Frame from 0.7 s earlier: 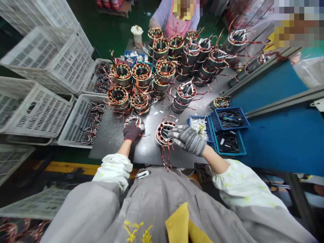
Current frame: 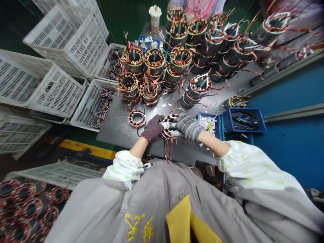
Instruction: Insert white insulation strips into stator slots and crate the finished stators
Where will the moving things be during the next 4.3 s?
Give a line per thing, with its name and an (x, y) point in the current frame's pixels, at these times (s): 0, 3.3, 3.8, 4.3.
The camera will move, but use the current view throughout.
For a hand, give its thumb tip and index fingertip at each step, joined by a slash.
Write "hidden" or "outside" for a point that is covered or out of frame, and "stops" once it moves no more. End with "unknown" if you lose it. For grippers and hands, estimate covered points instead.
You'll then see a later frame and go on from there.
copper-wound stator with white sleeves: (170, 126) (174, 124) (154, 112) (155, 113)
left hand: (167, 124)/(163, 122) (180, 137)/(176, 129) (158, 120)/(157, 115) (177, 138)/(170, 135)

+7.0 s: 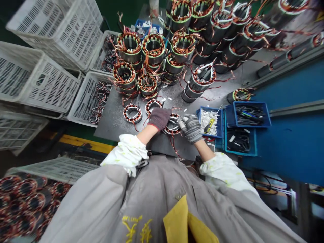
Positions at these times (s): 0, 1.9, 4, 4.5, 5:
copper-wound stator with white sleeves: (172, 124) (153, 126) (143, 124) stops
left hand: (168, 115)/(169, 114) (157, 128)/(152, 124) (170, 132)/(172, 129) unknown
right hand: (180, 121)/(179, 121) (185, 120)/(182, 122) (172, 137)/(174, 136) unknown

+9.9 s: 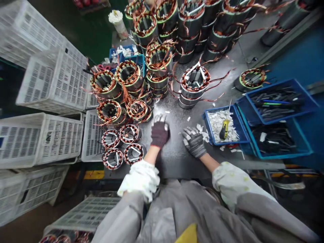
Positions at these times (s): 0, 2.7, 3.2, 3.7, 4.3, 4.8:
copper-wound stator with long leads: (195, 80) (195, 80) (195, 80) (195, 80) (193, 77) (186, 97)
copper-wound stator with long leads: (190, 96) (190, 96) (190, 96) (190, 96) (191, 92) (186, 107)
copper-wound stator with long leads: (186, 103) (186, 103) (186, 103) (186, 103) (186, 100) (181, 112)
bunch of white insulation scraps: (202, 132) (215, 147) (233, 132) (238, 129) hidden hidden
left hand: (166, 125)/(165, 116) (212, 149)/(204, 144) (229, 137)/(229, 125) (224, 133)/(226, 122) (210, 85)/(196, 80) (197, 115)/(187, 109)
right hand: (184, 138)/(180, 133) (219, 148)/(215, 146) (232, 138)/(224, 131) (249, 133)/(237, 125) (223, 138)/(218, 133) (265, 149)/(261, 148)

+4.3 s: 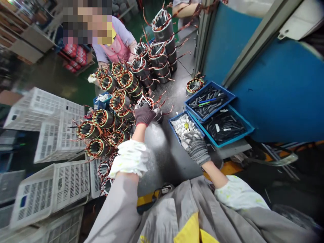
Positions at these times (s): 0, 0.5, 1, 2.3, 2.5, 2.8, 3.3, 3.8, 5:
copper-wound stator with long leads: (145, 107) (146, 121) (148, 154) (153, 153) stops
copper-wound stator with long leads: (154, 113) (155, 126) (158, 155) (162, 154) stops
copper-wound stator with long leads: (158, 117) (161, 129) (166, 156) hidden hidden hidden hidden hidden hidden
left hand: (157, 109)/(149, 107) (157, 132)/(152, 129) (148, 168)/(153, 160) (148, 145)/(147, 142) stops
right hand: (185, 142)/(183, 138) (220, 141)/(221, 140) (216, 131)/(214, 130) (217, 132)/(217, 131) (222, 129)/(223, 128) (188, 137)/(186, 136) (165, 137)/(163, 138) (162, 142)/(159, 142) (172, 142)/(170, 143)

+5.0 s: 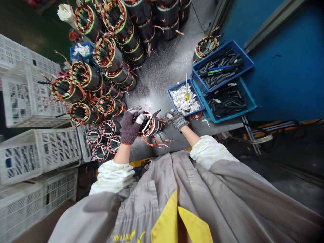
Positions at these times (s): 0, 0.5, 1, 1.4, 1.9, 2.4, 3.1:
copper-wound stator with long leads: (146, 124) (146, 124) (141, 125) (136, 123) (141, 128) (123, 121) (124, 122)
left hand: (141, 115)/(140, 111) (142, 115)/(140, 112) (132, 116)/(129, 110) (149, 130)/(144, 129) (156, 134)/(153, 132) (131, 125)/(134, 120) (143, 131)/(139, 129)

